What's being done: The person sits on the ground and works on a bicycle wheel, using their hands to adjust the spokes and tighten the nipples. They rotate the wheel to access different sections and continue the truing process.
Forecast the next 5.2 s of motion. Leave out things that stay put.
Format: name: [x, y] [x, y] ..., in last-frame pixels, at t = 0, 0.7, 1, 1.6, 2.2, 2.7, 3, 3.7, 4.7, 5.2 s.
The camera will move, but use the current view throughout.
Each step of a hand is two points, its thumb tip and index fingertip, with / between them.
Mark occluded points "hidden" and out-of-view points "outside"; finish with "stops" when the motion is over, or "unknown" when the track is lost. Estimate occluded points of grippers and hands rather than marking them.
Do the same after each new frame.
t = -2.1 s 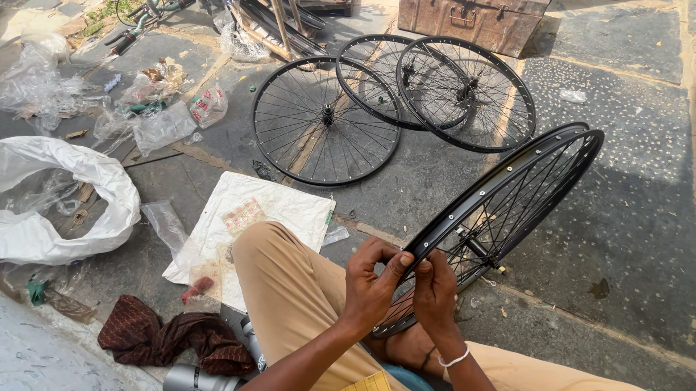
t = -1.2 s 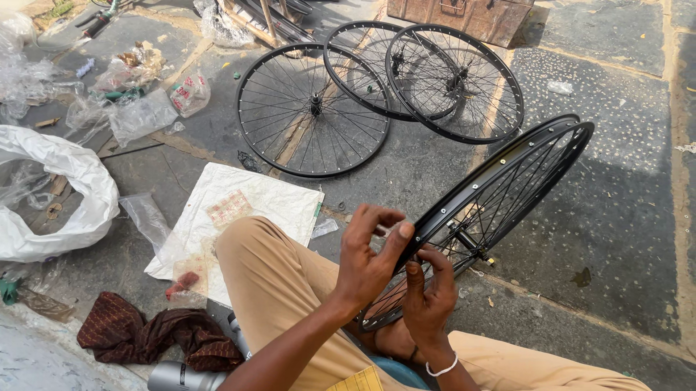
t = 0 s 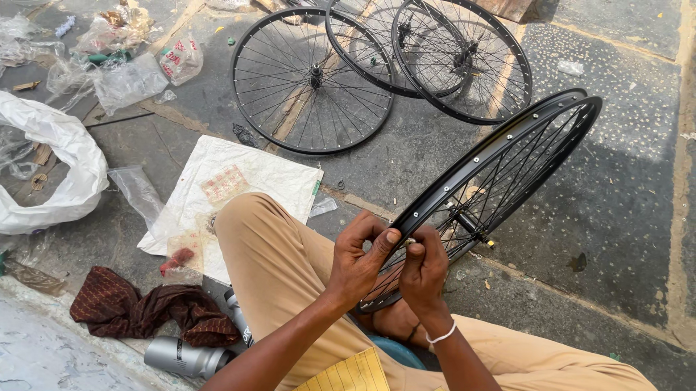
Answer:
black spoked bicycle wheel: [478, 204] [486, 204] [486, 203] [486, 200] [481, 202] [480, 202] [479, 195] [486, 197] [494, 203] [493, 201]
small round metal spoke wrench: [411, 242] [418, 264] hidden hidden hidden [422, 245] hidden hidden hidden hidden
left hand: [396, 234]/[388, 243] [405, 240]/[392, 255] [405, 242]/[396, 243] [402, 238]/[392, 252] [402, 240]/[401, 223] [402, 237]/[398, 239] [400, 234]/[394, 245] [409, 235]/[401, 245] [413, 238]/[402, 251] [414, 237]/[404, 252]
right hand: [413, 240]/[406, 237] [410, 252]/[417, 238] [415, 259]/[415, 250] [421, 237]/[409, 244] [406, 249]/[420, 238] [419, 249]/[413, 242] [414, 237]/[413, 234] [435, 233]/[441, 229] [416, 256]/[428, 235] [435, 245]/[439, 238]

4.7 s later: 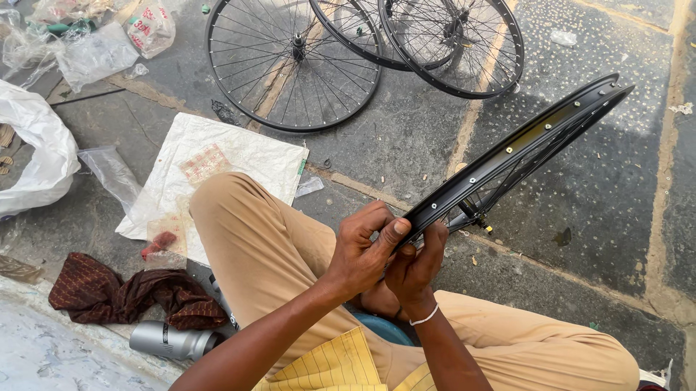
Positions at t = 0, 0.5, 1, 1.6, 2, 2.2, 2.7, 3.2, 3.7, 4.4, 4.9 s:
black spoked bicycle wheel: [489, 185] [488, 183] [488, 185] [484, 184] [488, 184] [485, 180] [481, 181] [477, 182] [467, 182] [471, 182] [475, 183]
left hand: [406, 222]/[394, 235] [407, 221]/[396, 235] [407, 225]/[396, 235] [404, 221]/[398, 231] [407, 225]/[398, 234] [401, 217]/[387, 218] [409, 212]/[391, 224] [408, 209]/[417, 185] [397, 208]/[387, 214] [403, 209]/[390, 220] [403, 207]/[403, 191]
right hand: [408, 239]/[420, 218] [427, 228]/[431, 220] [411, 247]/[418, 224] [418, 232]/[427, 224] [410, 244]/[428, 224] [412, 231]/[413, 217] [417, 221]/[432, 207] [403, 222]/[424, 199] [420, 204]/[398, 204] [406, 212]/[413, 186] [405, 217]/[404, 200]

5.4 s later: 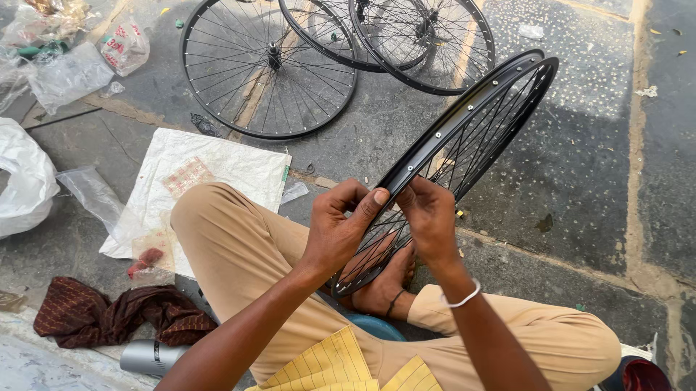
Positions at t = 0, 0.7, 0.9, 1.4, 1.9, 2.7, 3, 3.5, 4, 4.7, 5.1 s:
black spoked bicycle wheel: [444, 172] [443, 171] [446, 172] [444, 178] [440, 173] [454, 178] [463, 177] [458, 180] [462, 177] [463, 178] [455, 177]
left hand: [382, 195]/[371, 211] [381, 196]/[384, 175] [383, 199]/[383, 190] [382, 205]/[374, 219] [374, 196]/[367, 209] [380, 196]/[377, 205] [388, 202]/[384, 218] [389, 208]/[387, 212] [394, 211]/[384, 216] [396, 212]/[392, 218] [368, 186]/[376, 189]
right hand: [397, 188]/[388, 194] [383, 205]/[385, 190] [400, 211]/[391, 201] [384, 219]/[402, 195] [404, 192]/[403, 190] [409, 193]/[389, 190] [405, 219]/[404, 203] [411, 221]/[408, 207] [417, 211]/[423, 200] [409, 224]/[419, 200] [400, 223]/[396, 209]

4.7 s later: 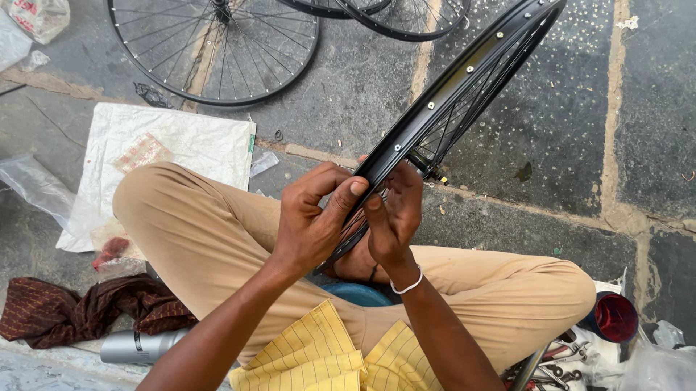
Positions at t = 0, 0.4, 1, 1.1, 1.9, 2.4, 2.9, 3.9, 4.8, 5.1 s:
black spoked bicycle wheel: [435, 136] [426, 135] [423, 151] [423, 149] [420, 138] [407, 150] [410, 149] [416, 149] [415, 144] [424, 140]
left hand: [361, 182]/[359, 187] [324, 157]/[336, 158] [330, 175]/[317, 200] [329, 174]/[321, 193] [334, 175]/[339, 154] [327, 166]/[328, 171] [342, 182]/[331, 196] [348, 178]/[346, 169] [341, 178]/[336, 186] [352, 178]/[353, 146]
right hand: [377, 194]/[387, 163] [368, 191]/[363, 175] [355, 202]/[376, 180] [347, 202]/[368, 181] [338, 206]/[359, 179] [345, 192]/[350, 166] [360, 172]/[353, 189] [354, 198]/[353, 177] [371, 190]/[379, 176] [359, 176]/[381, 169]

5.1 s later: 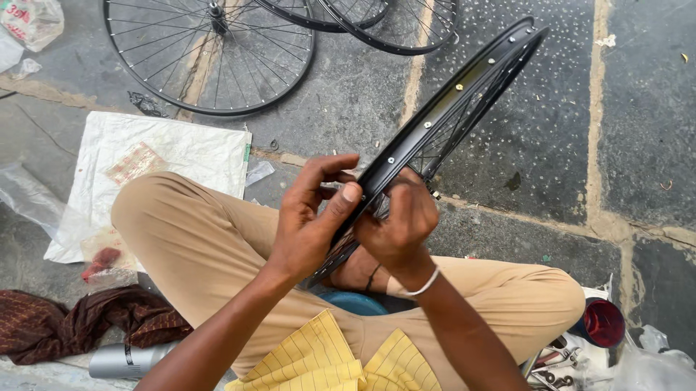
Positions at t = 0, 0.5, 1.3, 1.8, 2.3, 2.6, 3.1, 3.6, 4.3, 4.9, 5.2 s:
left hand: [355, 188]/[356, 159] [364, 192]/[366, 173] [359, 190]/[355, 204] [360, 192]/[351, 199] [366, 196]/[364, 190] [360, 192]/[349, 212] [349, 185]/[362, 168] [357, 185]/[348, 200] [351, 189]/[341, 204] [349, 183]/[338, 200] [352, 188]/[340, 208]
right hand: [360, 187]/[382, 181] [365, 202]/[364, 185] [379, 189]/[369, 185] [366, 200]/[372, 187] [386, 209]/[376, 191] [390, 185]/[381, 197] [361, 208]/[380, 185] [363, 205]/[389, 186] [376, 197]/[392, 188] [382, 189]/[384, 180] [370, 210]/[374, 189]

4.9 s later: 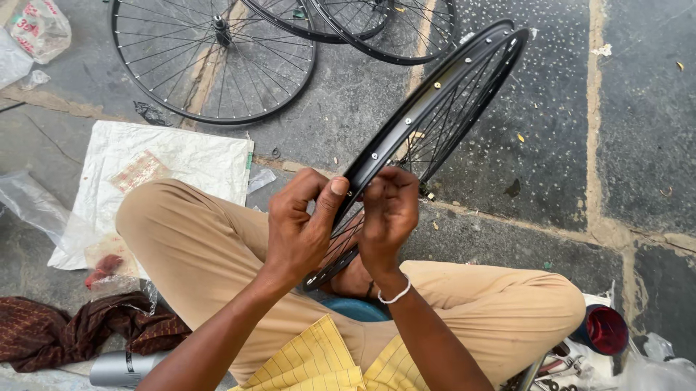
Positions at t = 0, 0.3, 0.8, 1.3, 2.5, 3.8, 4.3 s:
left hand: [343, 180]/[333, 198] [346, 186]/[335, 205] [345, 186]/[337, 207] [349, 147]/[327, 180] [330, 205]/[319, 206] [327, 206]/[319, 196] [329, 202]/[319, 221]
right hand: [377, 186]/[380, 177] [365, 207]/[369, 187] [364, 208]/[368, 183] [366, 192]/[381, 175] [345, 199]/[333, 196] [343, 227]/[336, 211] [351, 201]/[336, 201]

